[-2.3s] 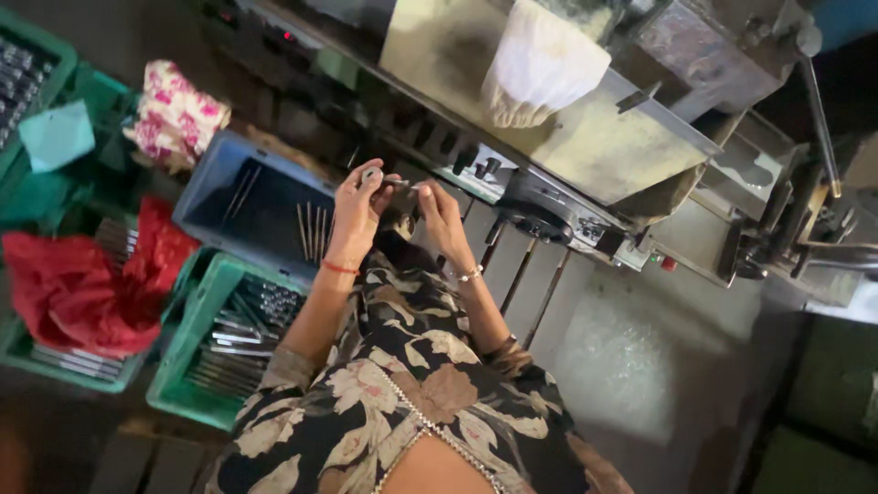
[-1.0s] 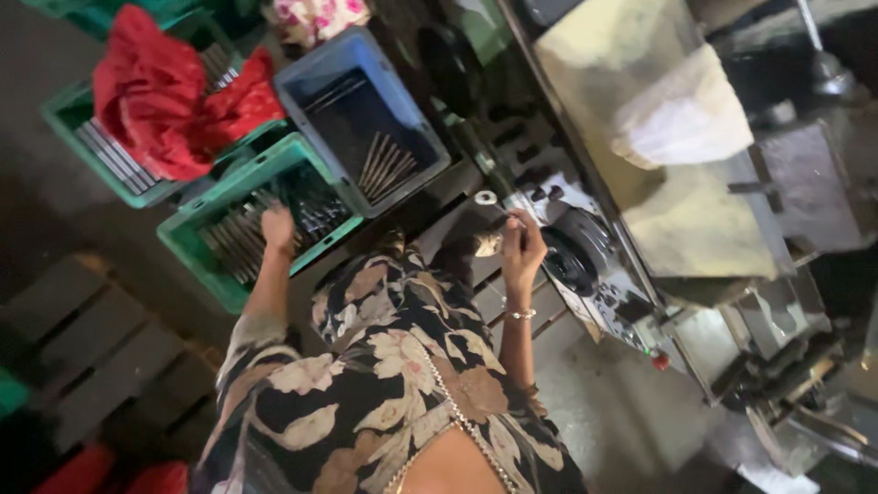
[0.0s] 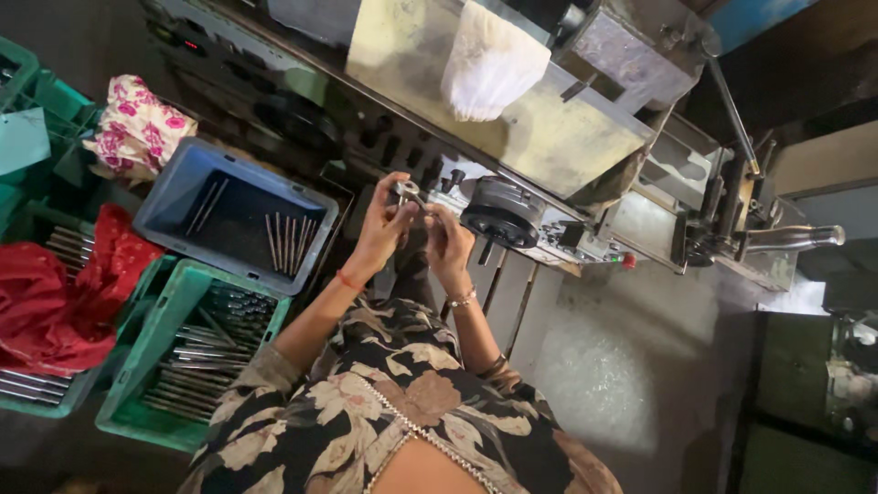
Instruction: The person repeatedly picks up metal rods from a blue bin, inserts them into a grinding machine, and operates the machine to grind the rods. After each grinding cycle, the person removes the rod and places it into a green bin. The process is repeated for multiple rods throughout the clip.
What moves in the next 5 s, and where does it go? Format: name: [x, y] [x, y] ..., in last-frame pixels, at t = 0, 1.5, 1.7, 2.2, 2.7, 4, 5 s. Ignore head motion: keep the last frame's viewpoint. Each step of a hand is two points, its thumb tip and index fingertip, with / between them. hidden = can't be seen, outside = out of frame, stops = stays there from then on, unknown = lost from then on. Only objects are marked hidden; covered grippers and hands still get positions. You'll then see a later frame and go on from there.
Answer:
steel ring clamp with screw: [406, 192] [430, 218] [432, 215] [454, 187] [535, 82] outside outside
steel rod: [399, 192] [418, 221] [398, 251] [411, 231] [464, 144] outside outside
long steel tailstock lever: [733, 113] [733, 113] [733, 113] [733, 113] [733, 113] [743, 86] [744, 107]
left hand: [413, 210]/[404, 183] [453, 224]/[444, 219] [448, 222]/[442, 222] [463, 198]/[457, 197] [547, 104]/[538, 105] outside outside
right hand: [430, 218]/[432, 207] [451, 244]/[461, 230] [445, 245]/[458, 234] [470, 249]/[467, 246] [543, 138]/[537, 153] [805, 85]/[786, 109] [797, 138]/[759, 153]

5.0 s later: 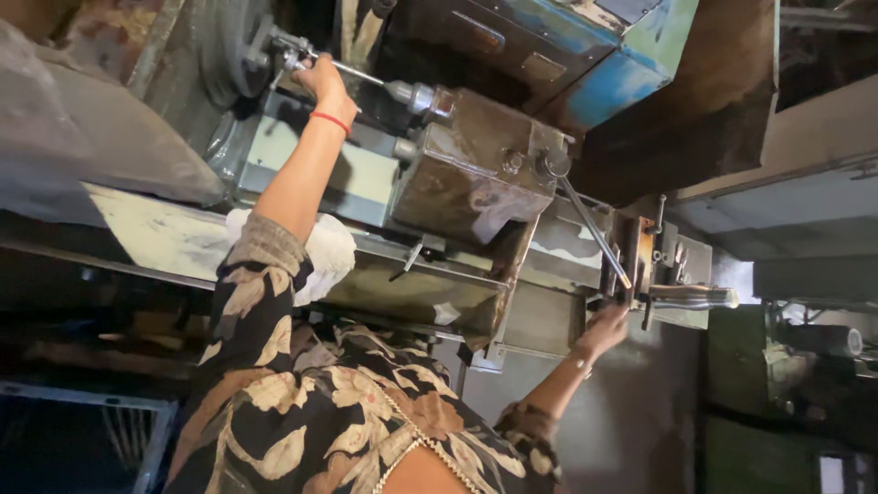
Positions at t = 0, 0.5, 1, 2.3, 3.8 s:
steel ring clamp with screw: [299, 47] [262, 97] hidden hidden hidden
steel ring clamp with screw: [292, 62] [235, 217] [67, 426] outside outside
steel rod: [346, 69] [336, 85] [336, 85] hidden hidden
steel rod: [280, 154] [238, 209] [34, 483] outside outside
left hand: [319, 20]/[292, 30] [269, 221]/[261, 247] [101, 415]/[62, 428] outside outside
right hand: [637, 293]/[606, 306] [491, 369]/[481, 367] [260, 375]/[259, 384] outside outside

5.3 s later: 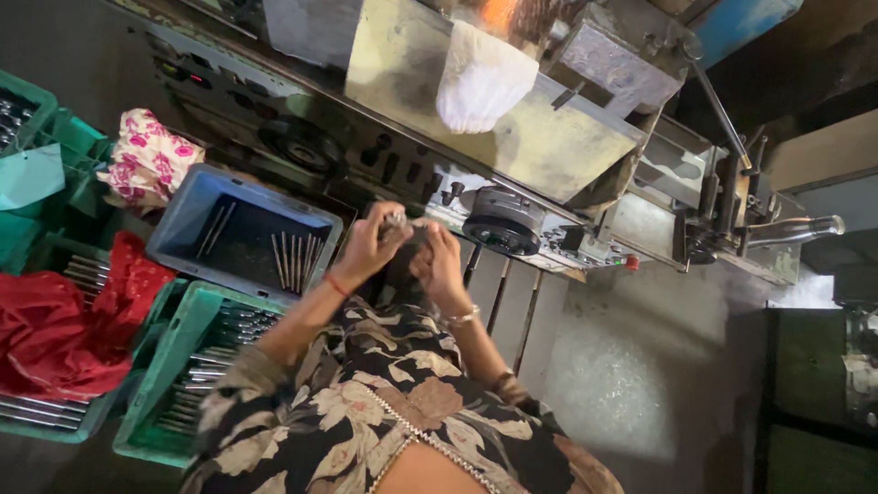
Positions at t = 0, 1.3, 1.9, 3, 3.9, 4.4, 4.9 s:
steel ring clamp with screw: [397, 221] [412, 226] [425, 228] hidden hidden hidden hidden
steel rod: [388, 224] [405, 228] [400, 268] [363, 152] outside outside outside
long steel tailstock lever: [720, 114] [720, 114] [720, 114] [720, 114] [733, 69] stops
left hand: [410, 236]/[401, 212] [435, 230]/[424, 222] [445, 234]/[437, 231] [430, 158]/[421, 137] outside outside outside
right hand: [432, 228]/[421, 234] [440, 247]/[441, 239] [450, 276]/[443, 276] [573, 146]/[569, 141] [778, 75]/[762, 102] stops

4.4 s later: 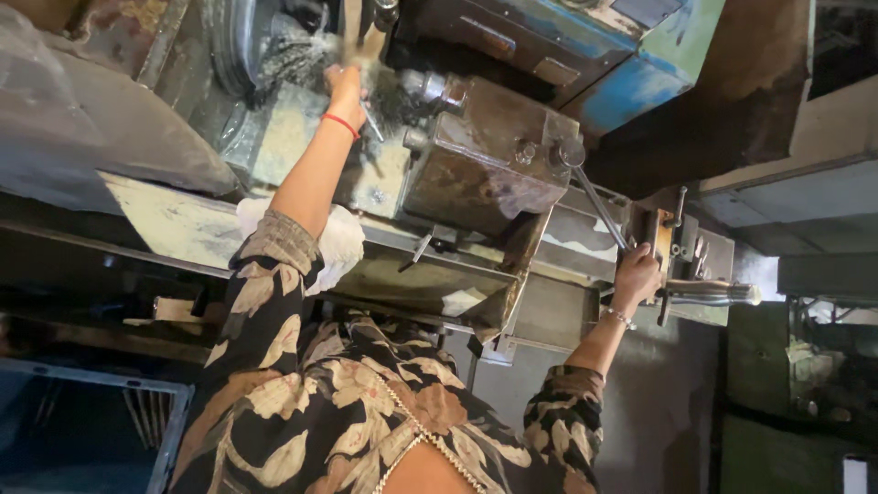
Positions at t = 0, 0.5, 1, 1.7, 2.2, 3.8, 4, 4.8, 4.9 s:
steel ring clamp with screw: hidden hidden [317, 44] [343, 21] [314, 39] [120, 364] [61, 421] outside outside
steel ring clamp with screw: hidden hidden hidden [341, 30] [305, 42] hidden hidden hidden hidden
steel rod: hidden hidden [354, 56] [385, 50] [347, 55] [82, 403] [50, 431] outside outside
steel rod: [368, 117] [366, 116] [365, 98] [378, 59] [353, 63] [318, 115] [318, 115] hidden hidden
long steel tailstock lever: [601, 210] [602, 208] [597, 213] [604, 203] [604, 203] [597, 248] stops
left hand: [363, 36]/[349, 38] [363, 40]/[348, 43] [362, 30]/[354, 24] [388, 19]/outside [356, 26]/[309, 11] [137, 358]/[102, 368] [83, 408]/[70, 420] outside outside
right hand: [650, 227]/[640, 249] [651, 228]/[641, 249] [645, 234]/[635, 255] [659, 222]/[649, 239] [658, 220]/[647, 239] [371, 345]/[361, 352] [203, 389]/[209, 394] outside outside

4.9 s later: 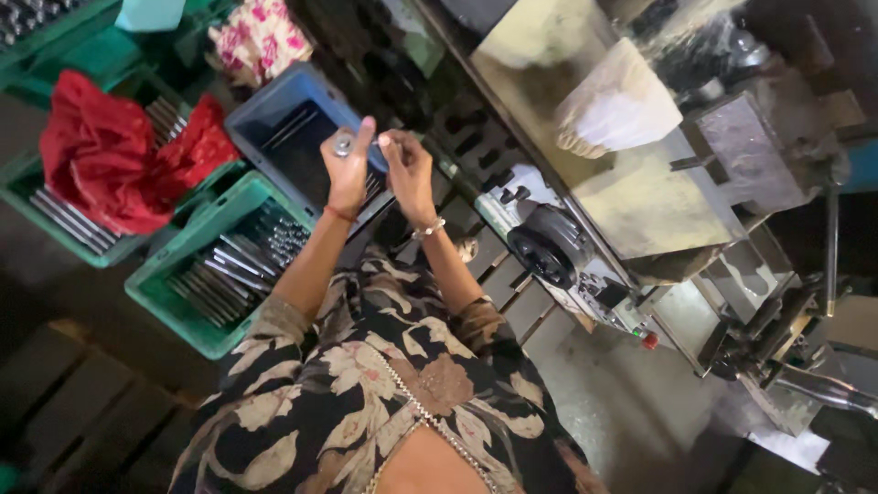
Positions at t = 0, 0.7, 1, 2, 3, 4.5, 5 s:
steel ring clamp with screw: [346, 143] [331, 124] [385, 96] [456, 228] [452, 176] [448, 213] [458, 222]
steel rod: [342, 145] [324, 134] [345, 179] [352, 214] stops
steel rod: hidden hidden hidden hidden [434, 179] [439, 213] [450, 221]
left hand: [371, 115]/[359, 148] [348, 98]/[350, 121] [371, 178]/[364, 175] [280, 225]/[277, 217] [435, 185]/[439, 165] [470, 227]/[461, 218] [477, 238]/[470, 229]
right hand: [384, 131]/[379, 132] [351, 113]/[356, 103] [416, 109]/[414, 103] [472, 243]/[474, 237] [482, 204]/[479, 194] [464, 247]/[480, 234] [477, 254]/[486, 245]

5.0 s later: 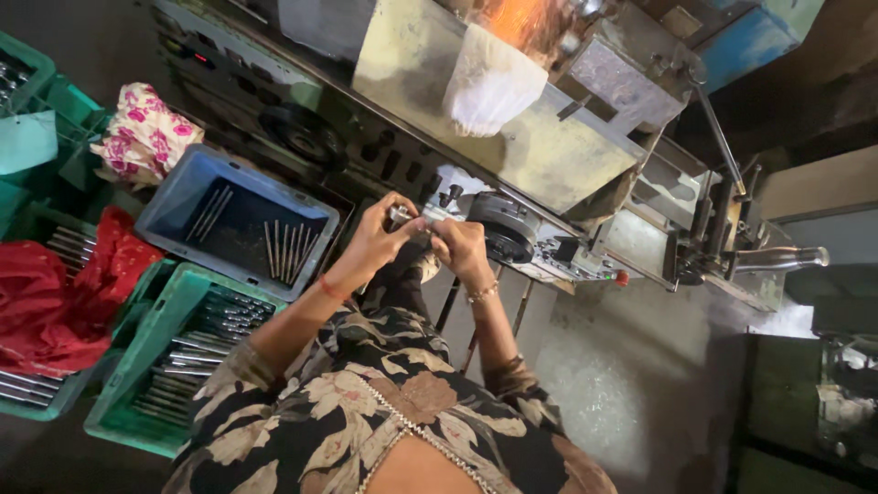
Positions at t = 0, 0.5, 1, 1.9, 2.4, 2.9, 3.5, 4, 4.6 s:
steel ring clamp with screw: [402, 215] [403, 207] [405, 209] [425, 131] hidden hidden hidden hidden outside
steel rod: [394, 217] [373, 245] [381, 246] [401, 123] outside outside outside outside outside
long steel tailstock lever: [720, 137] [720, 137] [720, 137] [720, 137] [726, 107] [720, 112] [716, 115] [721, 110] [722, 110]
left hand: [424, 222]/[414, 218] [415, 213]/[411, 213] [421, 212]/[413, 217] [437, 143]/[427, 123] outside outside outside outside outside
right hand: [430, 237]/[435, 227] [419, 259]/[413, 261] [427, 247]/[422, 262] [593, 138]/[594, 143] [774, 105]/[779, 117] [772, 108]/[755, 133] [769, 115]/[750, 140] [780, 105]/[763, 131] [778, 107]/[763, 131]

